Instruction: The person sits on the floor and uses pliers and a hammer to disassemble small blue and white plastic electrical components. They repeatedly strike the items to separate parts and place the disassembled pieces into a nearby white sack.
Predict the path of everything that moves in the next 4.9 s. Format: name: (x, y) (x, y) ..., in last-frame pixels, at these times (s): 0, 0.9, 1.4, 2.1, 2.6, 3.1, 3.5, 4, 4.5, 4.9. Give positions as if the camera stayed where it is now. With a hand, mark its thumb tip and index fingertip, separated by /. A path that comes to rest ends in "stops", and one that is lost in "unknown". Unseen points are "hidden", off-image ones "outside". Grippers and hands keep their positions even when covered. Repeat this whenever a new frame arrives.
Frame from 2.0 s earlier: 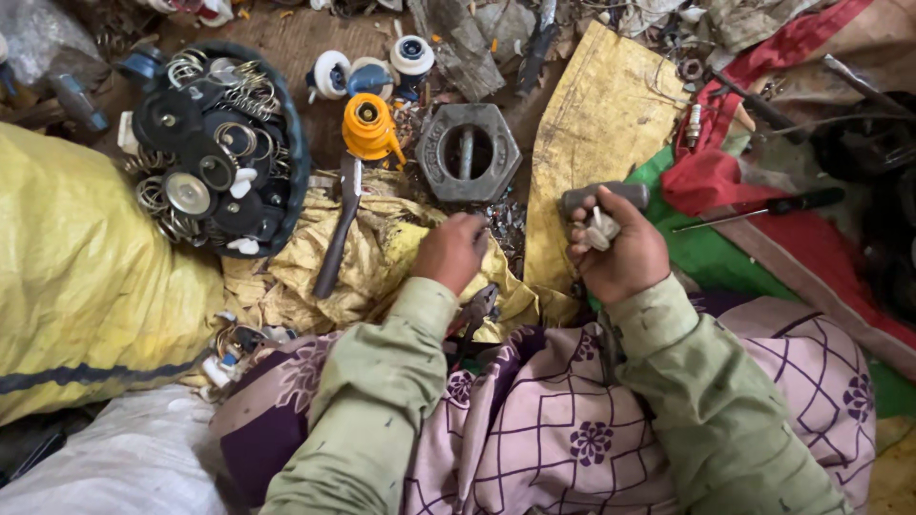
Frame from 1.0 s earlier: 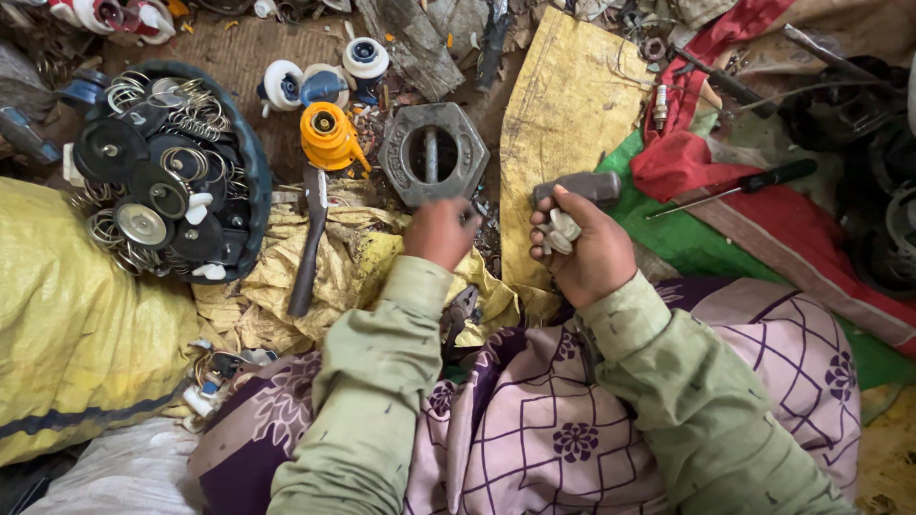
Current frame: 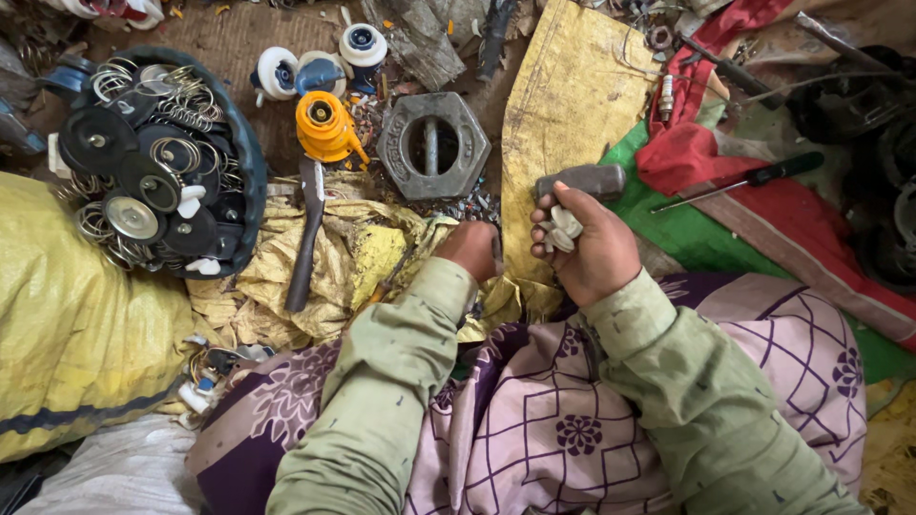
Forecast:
handful of white plastic pieces: (561, 229) (558, 231) (551, 228) (546, 194) (562, 205) hidden hidden hidden hidden hidden
left hand: (494, 262)/(490, 251) (472, 223)/(472, 211) (472, 187)/(467, 188) (398, 224)/(392, 210) (332, 372)/(322, 363) (352, 313)/(338, 307) (359, 340)/(345, 326) (382, 367)/(374, 360) (398, 401)/(383, 386) (394, 412)/(383, 400)
right hand: (565, 187)/(549, 203) (562, 189)/(546, 205) (578, 179)/(529, 196) (583, 144)/(531, 164) (596, 153)/(559, 165) outside (716, 91)/(712, 102) (680, 130)/(711, 111) (685, 94)/(709, 90) (708, 118)/(733, 113)

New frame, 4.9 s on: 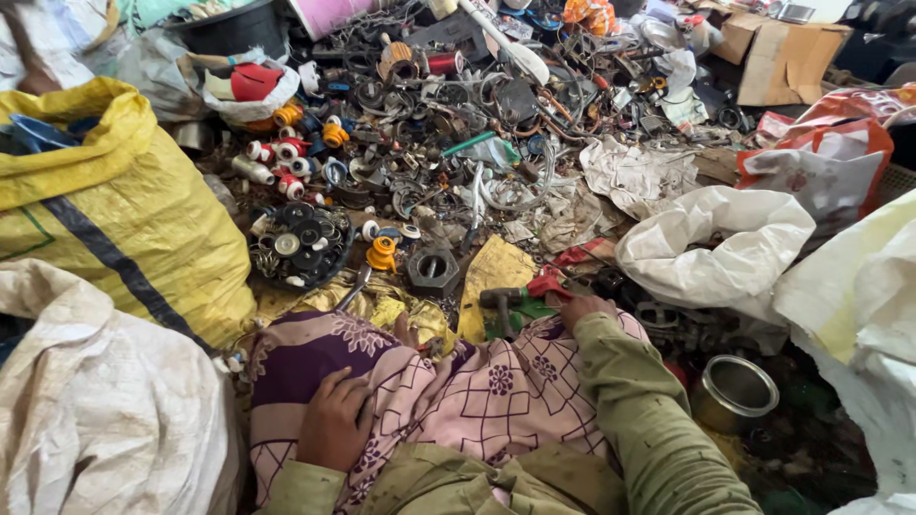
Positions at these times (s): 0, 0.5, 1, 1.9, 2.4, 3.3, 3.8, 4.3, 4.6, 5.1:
left hand: (370, 403)/(368, 389) (356, 423)/(353, 406) (443, 385)/(439, 380) (451, 372)/(450, 352) (477, 442)/(434, 448) (398, 325)/(387, 309) (440, 367)/(430, 340) (293, 328)/(283, 330) (282, 318)/(263, 314) (284, 333)/(250, 319)
right hand: (557, 298)/(573, 308) (583, 309)/(600, 320) (596, 322)/(611, 327) (602, 347)/(626, 359) (593, 354)/(612, 363) (512, 344)/(535, 316) (514, 356)/(523, 345) (520, 353)/(527, 342) (525, 365)/(533, 355) (530, 368)/(537, 359)

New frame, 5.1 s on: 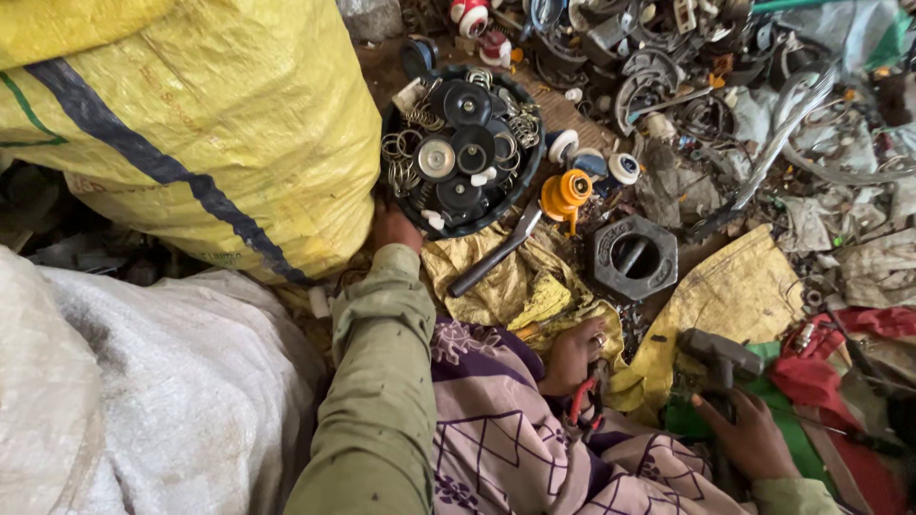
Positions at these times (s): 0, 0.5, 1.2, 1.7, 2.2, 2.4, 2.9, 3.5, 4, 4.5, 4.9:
small white plastic piece: hidden hidden hidden (667, 408) (634, 387) (622, 387) hidden hidden hidden hidden hidden
steel hammer: (721, 366) (721, 366) (721, 366) (721, 366) (721, 366) (721, 366) (721, 366) (721, 366) (721, 366) (712, 385) (707, 378)
left hand: (417, 214)/(384, 182) (434, 207)/(400, 183) (515, 275)/(517, 263) (561, 325)/(554, 318) (574, 351)/(550, 338) (562, 353)/(545, 338) (539, 348)/(524, 331) (312, 88)/(405, 57) (521, 185)/(505, 129) (568, 382)/(582, 317) (564, 389)/(568, 342)
right hand: (699, 404)/(712, 390) (698, 394)/(709, 380) (707, 368)/(699, 351) (685, 375)/(675, 386) (661, 386)/(643, 370) (638, 397)/(626, 376) outside (707, 369)/(701, 369) (698, 380)/(698, 379) (688, 397)/(698, 395) (693, 395)/(701, 392)

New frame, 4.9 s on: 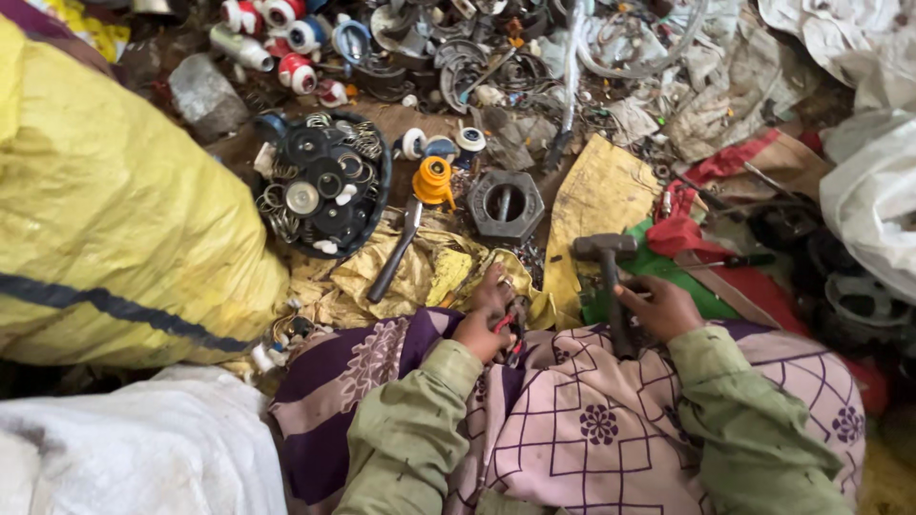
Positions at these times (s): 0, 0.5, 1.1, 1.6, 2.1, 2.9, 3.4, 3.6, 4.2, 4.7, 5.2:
red-handled pliers: (510, 329) (510, 329) (510, 329) (510, 329) (510, 329) (510, 329) (514, 311) (507, 308) stops
left hand: (516, 339)/(504, 299) (527, 317)/(515, 287) (509, 296)/(497, 288) (519, 315)/(507, 298) (520, 314)/(508, 296) (512, 249)/(525, 240) (515, 309)/(516, 304) (520, 300)/(520, 294) (510, 227)/(524, 235) (507, 229)/(519, 220) (502, 224)/(517, 215)
right hand: (617, 292)/(628, 288) (625, 283)/(634, 278) (604, 277)/(620, 280) (599, 294)/(607, 282) (590, 298)/(607, 281) (556, 290)/(550, 277) (531, 335)/(531, 329) (528, 319)/(536, 319) (538, 325)/(534, 318) (529, 328)/(530, 326) (529, 343)/(526, 336)

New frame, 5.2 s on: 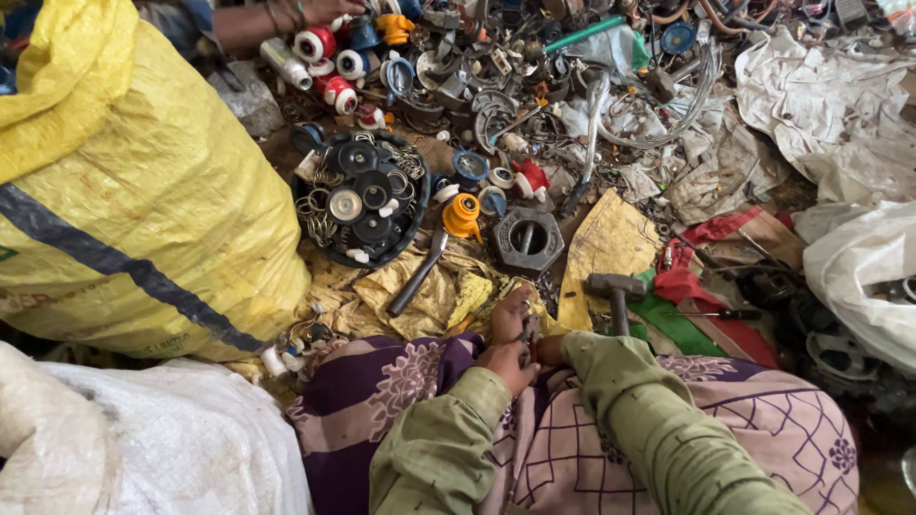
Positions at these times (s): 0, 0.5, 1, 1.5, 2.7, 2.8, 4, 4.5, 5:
blue regulator housing: hidden (457, 176) (457, 176) (457, 176) (457, 176) (457, 176) (598, 179) (653, 237) (653, 237)
left hand: (531, 259)/(542, 253) (534, 256)/(547, 249) (530, 255)/(543, 245) (534, 258)/(546, 246) (547, 315)/(532, 303) (560, 332)/(550, 305) (566, 304)/(536, 295) (567, 302)/(536, 290) (564, 303)/(535, 304)
right hand: (525, 382)/(521, 375) (523, 380)/(518, 380) (527, 371)/(521, 371) (531, 377)/(527, 375) (554, 342)/(561, 336) (554, 343)/(551, 323) (603, 207)/(625, 189) (570, 219)/(580, 205) (588, 157)/(612, 165)

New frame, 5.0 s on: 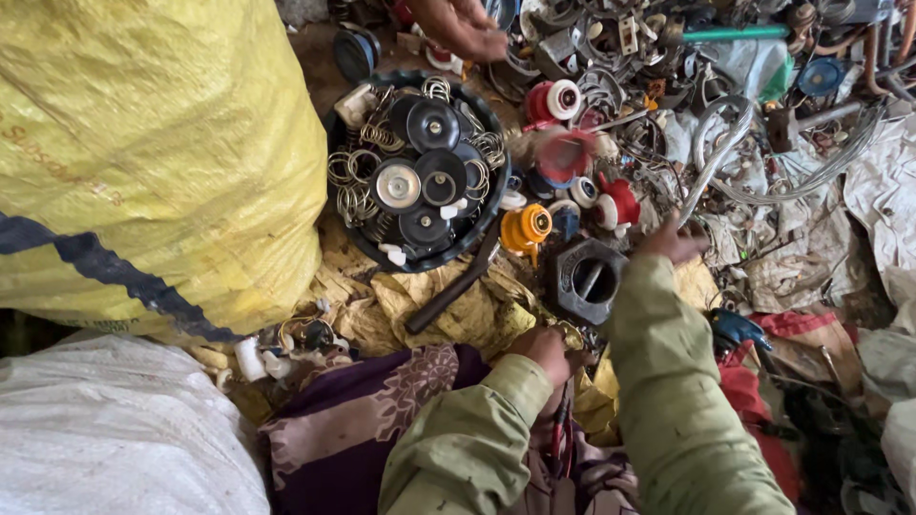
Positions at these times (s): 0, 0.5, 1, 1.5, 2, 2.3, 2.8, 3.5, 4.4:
round blue regulator housing: (544, 182) (544, 182) (557, 180) (704, 301) (707, 302) (709, 302) (711, 302) hidden hidden
red regulator housing: (561, 156) (561, 156) (561, 156) (561, 156) (715, 179) (706, 171) (755, 235) (696, 279) (696, 279)
left hand: (601, 357)/(561, 338) (592, 359)/(558, 338) (586, 364)/(554, 348) (567, 357)/(545, 345) (557, 376)/(532, 360) (557, 382)/(530, 375) (552, 371)/(529, 360) (593, 360)/(555, 344) (595, 355)/(569, 341)
right hand: (682, 194)/(701, 210) (617, 200)/(659, 183) (564, 176)/(576, 170) (705, 278)/(724, 276) (693, 176)/(700, 168) (691, 163)/(689, 162) (746, 259)/(758, 251) (621, 261)/(632, 242) (526, 182)/(532, 166)

